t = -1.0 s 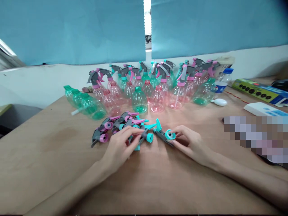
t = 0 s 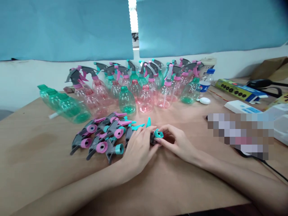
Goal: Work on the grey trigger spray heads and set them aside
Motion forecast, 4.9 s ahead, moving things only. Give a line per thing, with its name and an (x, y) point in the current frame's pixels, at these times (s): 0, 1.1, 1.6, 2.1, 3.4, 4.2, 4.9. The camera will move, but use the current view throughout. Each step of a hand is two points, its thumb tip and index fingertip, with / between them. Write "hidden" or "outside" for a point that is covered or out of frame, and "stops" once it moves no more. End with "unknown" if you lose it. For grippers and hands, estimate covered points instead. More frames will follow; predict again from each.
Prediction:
left hand: (156, 143)/(158, 133) (156, 137)/(159, 129) (157, 139)/(163, 132) (160, 141)/(161, 137) (160, 142)/(161, 134) (161, 140)/(163, 134) (161, 142)/(162, 136)
right hand: (159, 140)/(158, 136) (159, 143)/(157, 135) (161, 143)/(159, 137) (161, 140)/(160, 140) (163, 138)/(167, 139) (165, 140)/(163, 143) (164, 133)/(160, 135)

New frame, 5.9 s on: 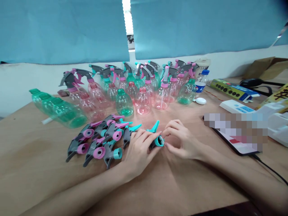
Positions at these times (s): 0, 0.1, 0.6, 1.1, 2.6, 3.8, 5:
grey spray head with teal trigger: (156, 137) (156, 138) (156, 138) (156, 138) (156, 136) (179, 118) (179, 118)
grey spray head with teal trigger: (128, 134) (128, 134) (128, 134) (128, 134) (128, 134) (131, 137) (153, 137)
left hand: (160, 145)/(162, 135) (160, 145)/(162, 136) (160, 145)/(161, 136) (160, 145)/(161, 137) (160, 144)/(160, 135) (131, 144)/(140, 133) (155, 146)/(157, 138)
right hand: (167, 143)/(163, 141) (166, 143)/(164, 141) (166, 145)/(163, 141) (162, 143)/(162, 142) (162, 148)/(163, 143) (176, 120)/(183, 113) (155, 149)/(157, 138)

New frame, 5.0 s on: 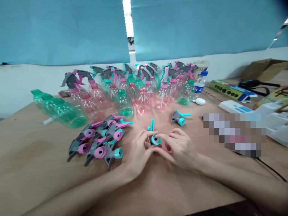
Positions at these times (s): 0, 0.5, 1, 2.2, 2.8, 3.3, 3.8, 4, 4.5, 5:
grey spray head with teal trigger: (153, 137) (155, 138) (157, 139) (157, 139) (157, 139) (158, 140) (159, 140) (158, 140) (157, 140) (155, 140)
left hand: (155, 145)/(157, 137) (156, 147)/(161, 138) (161, 146)/(161, 143) (161, 148)/(163, 139) (161, 148)/(163, 138) (161, 150)/(164, 139) (162, 150)/(164, 141) (161, 150)/(164, 138) (160, 149)/(164, 138) (158, 148)/(163, 140)
right hand: (155, 149)/(157, 138) (158, 147)/(157, 142) (157, 147)/(156, 143) (166, 139)/(168, 141) (167, 137)/(165, 140) (163, 141)/(158, 145) (163, 141)/(154, 139) (165, 140)/(162, 134) (166, 146)/(162, 142) (163, 147)/(160, 142)

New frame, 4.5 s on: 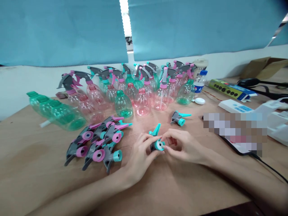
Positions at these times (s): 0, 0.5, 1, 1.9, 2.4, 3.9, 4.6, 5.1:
grey spray head with teal trigger: (157, 142) (155, 142) (155, 142) (156, 140) (156, 140) (189, 125) stops
grey spray head with teal trigger: (112, 157) (112, 157) (112, 157) (112, 157) (112, 157) (112, 157) (111, 161) (118, 178)
left hand: (160, 151)/(163, 140) (158, 150)/(163, 142) (159, 149)/(164, 142) (160, 149)/(162, 136) (162, 148)/(159, 139) (161, 152)/(164, 150) (115, 167)/(117, 151) (123, 188)/(127, 179)
right hand: (166, 148)/(162, 144) (163, 149)/(160, 144) (162, 148)/(160, 147) (164, 140)/(162, 141) (164, 148)/(161, 146) (188, 132)/(191, 127) (129, 149)/(127, 136) (117, 144)/(119, 136)

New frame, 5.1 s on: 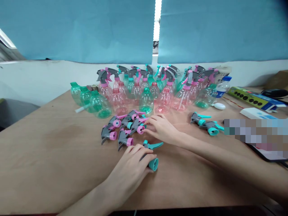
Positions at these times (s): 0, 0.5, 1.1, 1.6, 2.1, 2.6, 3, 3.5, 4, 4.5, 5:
grey spray head with teal trigger: (149, 157) (133, 150) (147, 150) (133, 147) (170, 145) (173, 128) (174, 127) (175, 129) (177, 130) stops
grey spray head with pink trigger: (137, 126) (137, 127) (158, 136) (146, 132) (147, 130) stops
left hand: (151, 167)/(156, 161) (132, 159)/(136, 148) (148, 156)/(152, 154) (135, 150)/(137, 146) (172, 150)/(176, 144) (175, 136)/(177, 128) (176, 135)/(178, 129) (178, 137)/(181, 128) (180, 139)/(183, 132) (179, 140)/(182, 137) (177, 140)/(181, 138)
right hand: (143, 131)/(144, 125) (144, 133)/(141, 134) (166, 141)/(166, 144) (152, 137)/(151, 137) (176, 128)/(172, 128) (185, 126)/(182, 123) (181, 135)/(177, 130) (182, 137)/(177, 131) (181, 137)/(178, 133) (182, 139)/(180, 137) (182, 142)/(180, 138)

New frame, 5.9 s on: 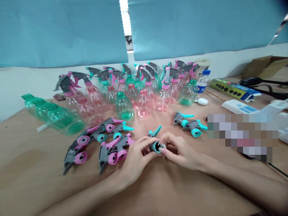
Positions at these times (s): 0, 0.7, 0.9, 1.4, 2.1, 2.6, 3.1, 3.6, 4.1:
right hand: (162, 150)/(162, 149) (166, 138)/(168, 147) (163, 148)/(169, 154) (168, 139)/(169, 135) (166, 151)/(162, 148) (165, 152)/(162, 150) (164, 152)/(159, 148) (161, 150)/(158, 147) (161, 160)/(159, 151)

